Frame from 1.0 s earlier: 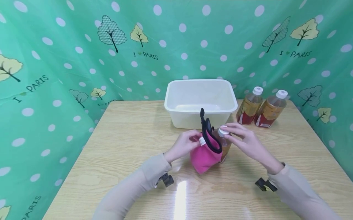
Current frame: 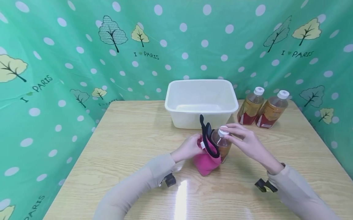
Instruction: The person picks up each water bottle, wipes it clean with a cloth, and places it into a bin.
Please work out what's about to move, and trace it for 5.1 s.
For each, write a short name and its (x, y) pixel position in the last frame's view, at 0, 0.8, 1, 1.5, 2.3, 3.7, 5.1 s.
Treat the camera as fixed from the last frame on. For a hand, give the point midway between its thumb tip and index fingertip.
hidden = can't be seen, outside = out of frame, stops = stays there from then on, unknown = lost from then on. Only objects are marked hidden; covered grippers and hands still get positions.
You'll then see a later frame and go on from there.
pink cloth with black trim: (207, 156) (208, 152) (208, 151) (207, 156) (207, 157) (205, 160) (185, 162)
tea bottle with white cap: (223, 145) (224, 145) (224, 145) (223, 145) (223, 146) (222, 146) (227, 120)
left hand: (206, 148) (204, 142) (205, 141) (205, 146) (205, 148) (205, 153) (185, 155)
right hand: (223, 134) (224, 134) (224, 134) (223, 133) (223, 133) (224, 134) (233, 102)

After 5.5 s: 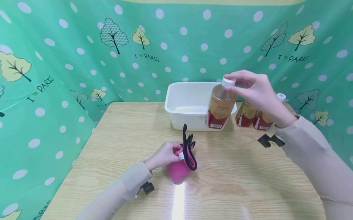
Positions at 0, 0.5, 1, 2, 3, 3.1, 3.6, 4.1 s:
tea bottle with white cap: (221, 105) (205, 88) (192, 84) (181, 100) (180, 105) stops
right hand: (225, 82) (204, 64) (188, 60) (176, 83) (176, 96) stops

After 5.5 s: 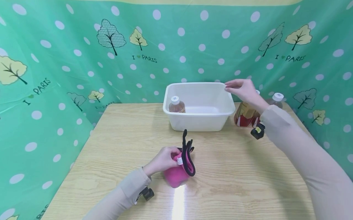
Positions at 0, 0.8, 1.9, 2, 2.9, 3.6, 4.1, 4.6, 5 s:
tea bottle with white cap: (246, 112) (246, 112) (246, 110) (246, 110) (249, 110) (244, 124) (228, 132) (216, 139) (212, 141)
right hand: (225, 86) (249, 87) (254, 91) (253, 91) (257, 90) (251, 106) (234, 116) (220, 123) (215, 125)

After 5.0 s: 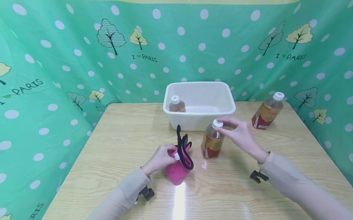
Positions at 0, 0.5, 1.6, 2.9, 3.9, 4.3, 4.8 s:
pink cloth with black trim: (179, 164) (181, 161) (194, 146) (197, 157) (199, 150) (199, 154) (196, 160)
left hand: (177, 159) (179, 154) (190, 139) (197, 149) (196, 142) (196, 146) (196, 152)

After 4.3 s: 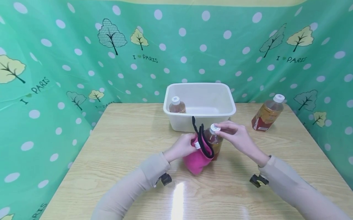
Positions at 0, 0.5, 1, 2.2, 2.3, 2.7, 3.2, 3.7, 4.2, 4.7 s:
pink cloth with black trim: (199, 155) (196, 161) (199, 158) (201, 157) (200, 158) (199, 160) (195, 160) (193, 158) (191, 157) (191, 156)
left hand: (196, 147) (196, 153) (196, 150) (197, 147) (197, 149) (196, 151) (192, 150) (189, 150) (186, 149) (185, 147)

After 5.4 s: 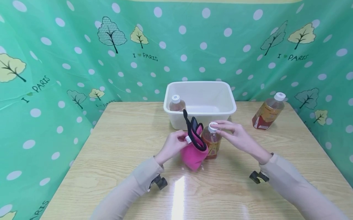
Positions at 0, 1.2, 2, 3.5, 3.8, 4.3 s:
pink cloth with black trim: (195, 150) (201, 149) (198, 157) (201, 152) (198, 155) (196, 159)
left hand: (189, 140) (195, 139) (194, 148) (195, 142) (194, 146) (194, 150)

